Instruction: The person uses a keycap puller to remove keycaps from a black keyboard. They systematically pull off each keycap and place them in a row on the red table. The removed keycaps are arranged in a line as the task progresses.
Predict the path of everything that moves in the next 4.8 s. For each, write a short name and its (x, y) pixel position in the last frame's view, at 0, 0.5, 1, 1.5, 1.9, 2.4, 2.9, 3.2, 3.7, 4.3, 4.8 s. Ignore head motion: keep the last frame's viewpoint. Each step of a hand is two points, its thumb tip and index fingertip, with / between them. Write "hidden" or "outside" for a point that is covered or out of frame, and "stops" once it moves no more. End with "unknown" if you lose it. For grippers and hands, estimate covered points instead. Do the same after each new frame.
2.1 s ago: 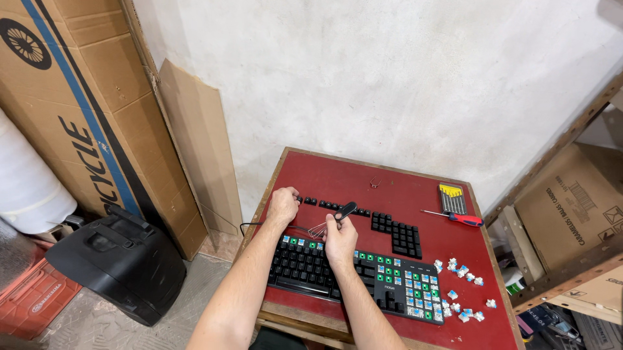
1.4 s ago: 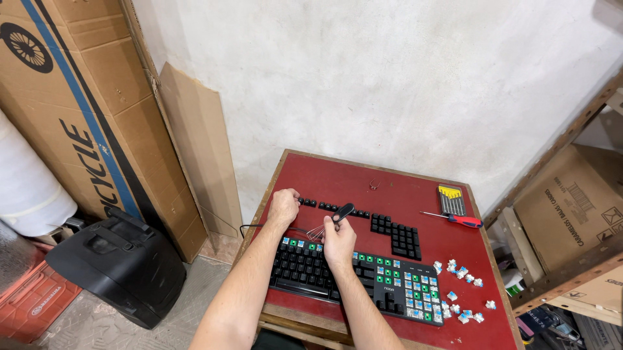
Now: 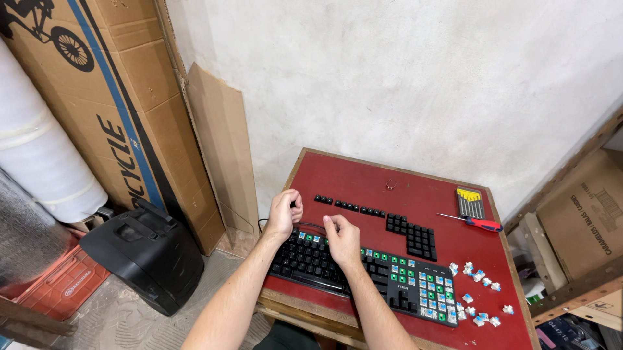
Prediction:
black wire keycap puller: (293, 204) (299, 204) (305, 204) (320, 203) (311, 204) (307, 197) (309, 193) (308, 192) hidden hidden (308, 204)
small black keycap: hidden hidden (326, 223) hidden hidden hidden (311, 195) stops
left hand: (297, 190)/(299, 204) (301, 184)/(308, 198) (293, 179)/(297, 191) (335, 208)/(331, 197) (318, 210)/(320, 202) (308, 202)/(310, 196) (310, 199)/(312, 195) (309, 199)/(311, 194) (288, 178)/(291, 193) (293, 187)/(298, 202) (294, 171)/(301, 183)
right hand: (328, 217)/(324, 223) (327, 218)/(324, 225) (321, 224)/(317, 217) (341, 212)/(337, 210) (341, 214)/(339, 216) (340, 216)/(336, 221) (339, 216)/(336, 220) (341, 216)/(337, 220) (338, 216)/(335, 221) (336, 216)/(332, 221) (323, 224)/(328, 215)

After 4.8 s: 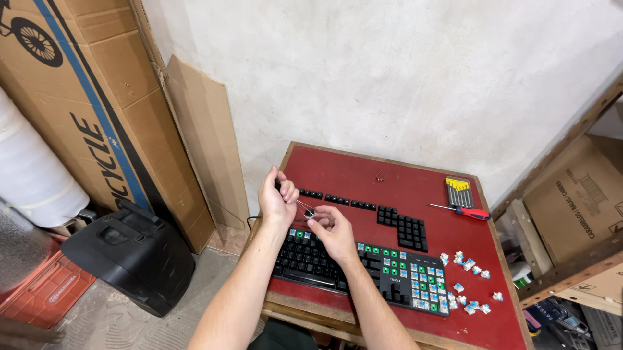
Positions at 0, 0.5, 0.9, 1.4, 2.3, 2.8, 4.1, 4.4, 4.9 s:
black wire keycap puller: (295, 200) (296, 202) (305, 195) (309, 203) (291, 192) (291, 189) (335, 240) (335, 241) (368, 244)
small black keycap: (309, 214) (317, 213) (321, 209) hidden hidden (291, 193) stops
blue and white key switch: hidden hidden (322, 213) (322, 214) (323, 214) (323, 215) (372, 242) (462, 276) hidden
left hand: (279, 167)/(288, 179) (273, 170)/(281, 180) (322, 199)/(321, 187) (324, 209)/(322, 204) (291, 195)/(292, 192) (291, 193)/(292, 191) (334, 240)/(333, 238) (336, 240)/(334, 238) (374, 230)/(383, 222)
right hand: (311, 220)/(316, 210) (317, 216)/(315, 208) (320, 214)/(320, 207) (322, 211)/(321, 209) (322, 215)/(322, 213) (322, 215)/(322, 213) (371, 240)/(370, 232) (460, 280)/(461, 270) (402, 264)/(402, 250)

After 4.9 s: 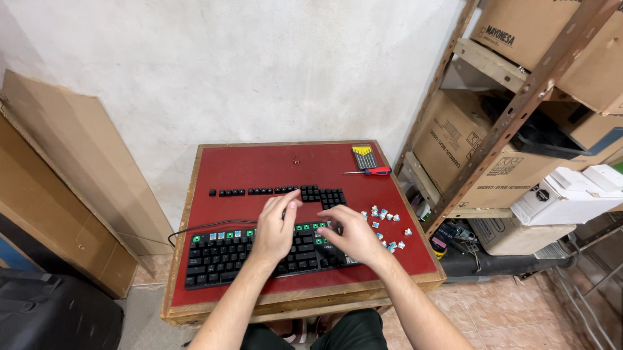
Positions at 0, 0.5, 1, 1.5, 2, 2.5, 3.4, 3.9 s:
black wire keycap puller: (294, 220) (327, 212) (313, 213) (326, 210) (307, 219) (307, 216) (325, 202) (331, 204)
left hand: (292, 203)/(299, 194) (287, 203)/(300, 205) (279, 207)/(291, 213) (279, 207)/(291, 212) (280, 208)/(291, 213) (287, 218)/(293, 210) (304, 228)/(301, 215) (304, 228)/(301, 221)
right hand: (324, 226)/(321, 214) (317, 216)/(318, 215) (307, 218)/(307, 219) (320, 214)/(319, 215) (302, 224)/(305, 225) (303, 220)/(307, 223) (318, 202)/(316, 204) (324, 195)/(325, 206)

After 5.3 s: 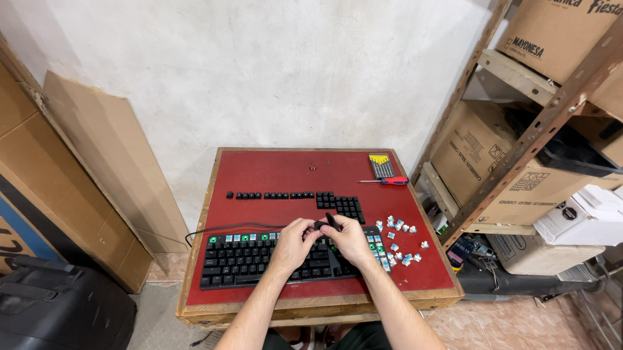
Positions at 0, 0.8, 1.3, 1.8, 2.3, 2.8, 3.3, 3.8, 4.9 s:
black wire keycap puller: (332, 222) (331, 217) (348, 213) (360, 212) (362, 214) (362, 214) (362, 214) (357, 216) (410, 231)
wide black keycap: (318, 226) (318, 221) (312, 219) (308, 208) (311, 203) stops
left hand: (319, 232)/(318, 227) (314, 233)/(311, 212) (309, 227)/(310, 219) (300, 210)/(305, 207) (308, 204)/(307, 204) (307, 205)/(307, 204) (307, 205)/(307, 202) (300, 228)/(295, 225) (300, 227)/(297, 228)
right hand: (317, 227)/(318, 219) (315, 225)/(320, 220) (332, 223)/(330, 218) (350, 213)/(344, 210) (351, 215)/(345, 212) (351, 215)/(345, 213) (351, 216)/(345, 213) (343, 216)/(340, 212) (406, 241)/(406, 228)

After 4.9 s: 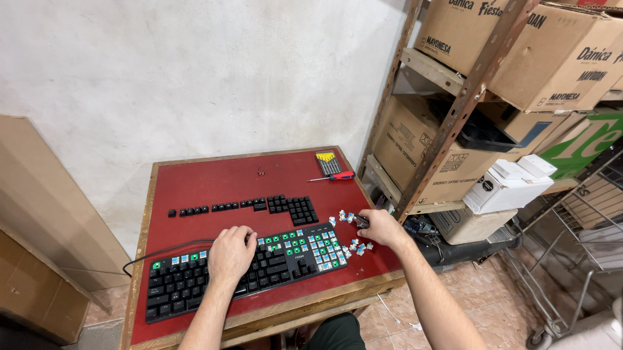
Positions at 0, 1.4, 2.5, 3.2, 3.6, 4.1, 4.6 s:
black wire keycap puller: (361, 223) (361, 225) (318, 199) (259, 225) (262, 226) (278, 210) (284, 218)
small black keycap: hidden hidden hidden hidden hidden (264, 232) (247, 237)
right hand: (359, 232)/(358, 220) (362, 235)/(358, 230) (310, 200)/(318, 218) (252, 239)/(253, 237) (254, 241)/(255, 239) (267, 220)/(265, 225) (269, 220)/(265, 222)

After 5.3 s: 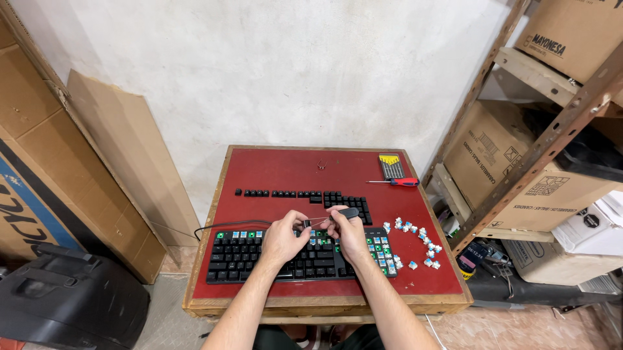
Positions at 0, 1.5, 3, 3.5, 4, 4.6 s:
black wire keycap puller: (340, 215) (348, 215) (311, 226) (337, 217) (323, 219) (317, 223)
small black keycap: (307, 224) (306, 199) stops
left hand: (310, 231)/(307, 220) (304, 202)/(303, 200) (295, 218)/(292, 218) (306, 235)/(307, 220) (303, 227)/(305, 217) (303, 228)/(305, 219)
right hand: (333, 211)/(326, 211) (337, 212)/(331, 217) (297, 230)/(303, 235) (324, 211)/(319, 217) (319, 213)/(313, 218) (306, 221)/(306, 223)

